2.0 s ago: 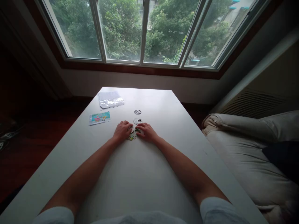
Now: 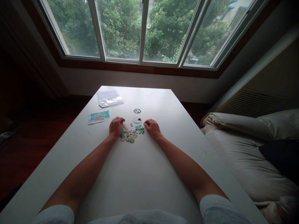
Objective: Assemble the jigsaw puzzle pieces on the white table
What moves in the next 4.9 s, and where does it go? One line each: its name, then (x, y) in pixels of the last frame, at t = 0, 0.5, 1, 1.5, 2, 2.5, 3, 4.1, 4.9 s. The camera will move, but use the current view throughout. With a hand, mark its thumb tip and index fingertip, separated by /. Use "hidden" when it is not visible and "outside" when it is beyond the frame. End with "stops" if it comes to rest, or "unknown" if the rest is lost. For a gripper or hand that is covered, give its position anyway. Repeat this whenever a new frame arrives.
left hand: (123, 122)/(126, 122) (123, 123)/(126, 120) (120, 120)/(120, 118) (117, 123)/(119, 121) (120, 130)/(121, 128) (120, 125)/(123, 125) (124, 126)/(126, 126) (122, 125)/(124, 125) (129, 131)/(130, 131)
right hand: (145, 123)/(145, 125) (144, 124)/(144, 126) (144, 125)/(144, 126) (144, 125)/(143, 126) (135, 133)/(133, 130) (136, 131)/(134, 129) (139, 126)/(138, 128) (135, 134)/(135, 132) (139, 127)/(140, 128)

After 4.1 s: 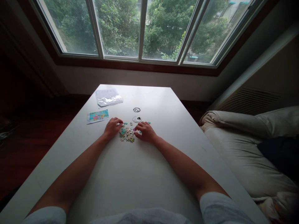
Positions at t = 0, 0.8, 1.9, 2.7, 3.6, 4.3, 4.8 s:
left hand: (122, 124)/(123, 124) (129, 131)/(130, 131) (124, 126)/(126, 125) (128, 130)/(130, 130) (126, 126)/(127, 127) stops
right hand: (135, 133)/(135, 132) (139, 126)/(139, 127) (144, 125)/(142, 125) (139, 126)/(138, 127) (144, 124)/(143, 124) (135, 135)/(134, 134) (140, 126)/(140, 127)

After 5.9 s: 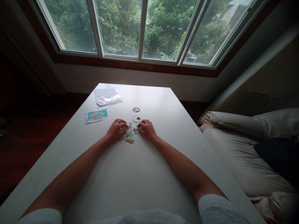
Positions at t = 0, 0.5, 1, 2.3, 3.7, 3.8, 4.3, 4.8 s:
left hand: (127, 128)/(128, 128) (129, 132)/(132, 130) (130, 134)/(135, 131) (128, 129)/(130, 129) (124, 129)/(127, 130) (124, 130)/(127, 130) (126, 130)/(128, 131) (125, 126)/(127, 126)
right hand: (138, 128)/(138, 128) (140, 128)/(138, 127) (137, 129)/(136, 127) (142, 128)/(139, 127) (139, 129)/(138, 128) (136, 132)/(136, 131) (132, 139)/(129, 138) (132, 140)/(130, 137)

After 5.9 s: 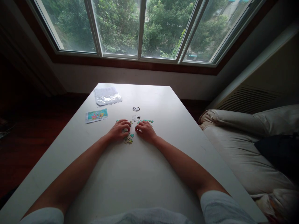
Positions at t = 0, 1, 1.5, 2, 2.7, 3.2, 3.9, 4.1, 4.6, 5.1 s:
left hand: (127, 133)/(130, 132) (127, 131)/(128, 131) (127, 129)/(128, 129) (128, 128)/(130, 127) (129, 128)/(129, 128) (129, 126)/(129, 127) (130, 131)/(135, 130) (132, 132)/(137, 130) (128, 130)/(130, 129) (128, 131)/(130, 130)
right hand: (136, 130)/(136, 131) (132, 138)/(130, 139) (133, 139)/(130, 139) (132, 139)/(131, 139) (133, 138)/(131, 139) (138, 129)/(136, 130) (140, 127)/(138, 127) stops

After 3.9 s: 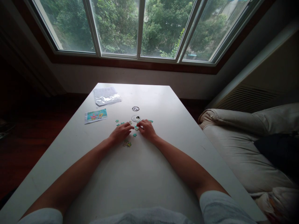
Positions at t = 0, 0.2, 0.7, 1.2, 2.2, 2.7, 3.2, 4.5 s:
yellow-green puzzle piece: (129, 145) (129, 145) (129, 145) (129, 145) (129, 145) (129, 145) (129, 145) (130, 139)
left hand: (130, 131)/(135, 130) (131, 132)/(136, 130) (128, 130)/(130, 129) (127, 131)/(130, 130) (131, 133)/(131, 131) (128, 128)/(128, 127) (125, 125)/(127, 126) (124, 125)/(125, 125)
right hand: (140, 127)/(137, 127) (140, 127)/(138, 127) (140, 127)/(138, 127) (140, 127)/(138, 128) (140, 127)/(138, 128) (134, 132)/(133, 131) (137, 130)/(136, 129) (131, 141)/(128, 138)

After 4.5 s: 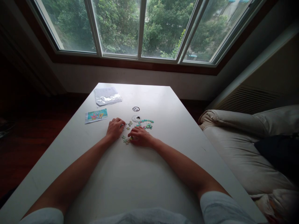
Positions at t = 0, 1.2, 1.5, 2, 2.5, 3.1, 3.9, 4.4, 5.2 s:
left hand: (124, 125)/(126, 125) (124, 125)/(125, 125) (124, 125)/(126, 125) (124, 125)/(126, 125) (121, 123)/(123, 123) (119, 133)/(122, 132) (125, 131)/(127, 133) (121, 136)/(121, 135) (120, 137)/(118, 137)
right hand: (131, 141)/(129, 138) (131, 137)/(131, 137) (132, 135)/(132, 135) (129, 143)/(129, 139) (131, 139)/(132, 139) (133, 134)/(134, 134) stops

